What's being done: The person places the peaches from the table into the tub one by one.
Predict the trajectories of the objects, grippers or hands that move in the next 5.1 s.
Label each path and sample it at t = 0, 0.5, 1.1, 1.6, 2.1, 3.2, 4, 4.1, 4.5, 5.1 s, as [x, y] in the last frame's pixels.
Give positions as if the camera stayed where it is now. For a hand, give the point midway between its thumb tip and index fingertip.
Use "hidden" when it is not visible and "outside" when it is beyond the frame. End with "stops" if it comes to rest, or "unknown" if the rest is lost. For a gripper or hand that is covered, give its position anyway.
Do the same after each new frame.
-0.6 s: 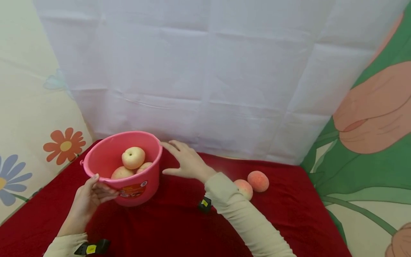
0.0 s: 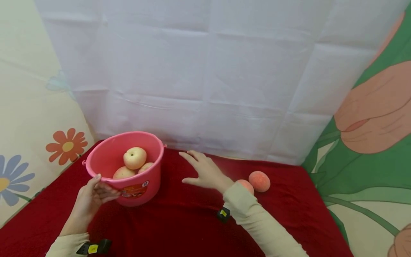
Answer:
pink and yellow peach: [245, 189] [245, 189] [245, 189] [243, 189] [242, 190] [242, 188] [243, 182] [243, 181] [243, 176] [244, 170]
right hand: [182, 169] [192, 179] [211, 188] [225, 191] [232, 190] [235, 187] [236, 180] [236, 179] [236, 174] [237, 168]

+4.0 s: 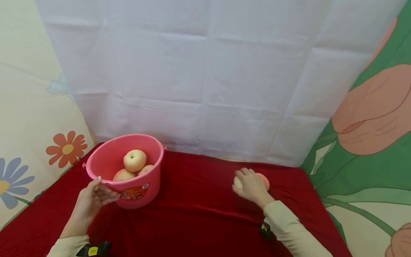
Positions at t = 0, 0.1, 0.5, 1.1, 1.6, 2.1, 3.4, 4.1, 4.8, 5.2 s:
pink and yellow peach: [243, 183] [243, 183] [243, 178] [243, 172] [243, 166] [244, 159] [239, 154] [229, 150] [214, 149] [207, 148]
right hand: [236, 182] [236, 181] [236, 176] [236, 169] [236, 163] [237, 156] [233, 152] [222, 148] [207, 148] [200, 147]

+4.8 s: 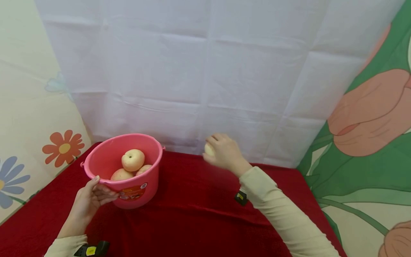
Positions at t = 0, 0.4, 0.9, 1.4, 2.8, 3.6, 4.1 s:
pink and yellow peach: [213, 149] [206, 148] [195, 145] [185, 145] [162, 145] [146, 146] [140, 150]
right hand: [206, 148] [199, 147] [188, 144] [178, 144] [154, 143] [137, 144] [131, 149]

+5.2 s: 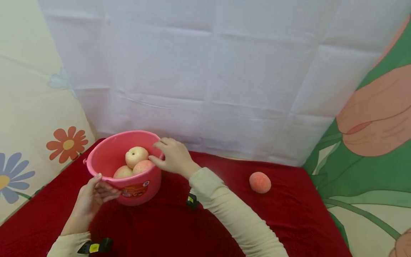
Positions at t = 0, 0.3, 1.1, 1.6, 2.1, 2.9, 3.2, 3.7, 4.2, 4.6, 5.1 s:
right hand: [151, 154] [157, 157] [182, 167] [195, 175] [209, 179] [230, 181] [241, 181] [256, 179] stops

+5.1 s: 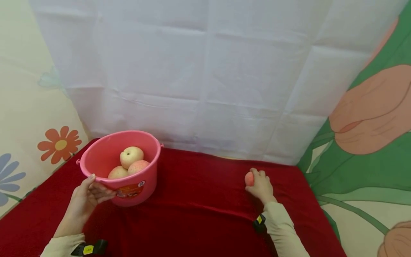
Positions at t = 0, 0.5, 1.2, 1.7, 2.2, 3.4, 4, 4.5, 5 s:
pink peach: [254, 180] [254, 180] [255, 180] [255, 177] [256, 173] [263, 162] [265, 159] [263, 156] [258, 154]
right hand: [251, 180] [251, 180] [253, 180] [254, 177] [255, 173] [263, 163] [265, 159] [262, 156] [258, 154]

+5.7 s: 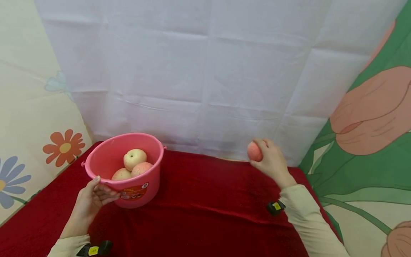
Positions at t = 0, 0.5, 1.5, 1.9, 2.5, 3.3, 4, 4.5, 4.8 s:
pink peach: [256, 151] [253, 148] [242, 144] [237, 143] [228, 141] [218, 137] [201, 136] [190, 136] [184, 136]
right hand: [256, 151] [252, 148] [240, 145] [235, 144] [226, 142] [216, 138] [197, 136] [186, 137] [181, 135]

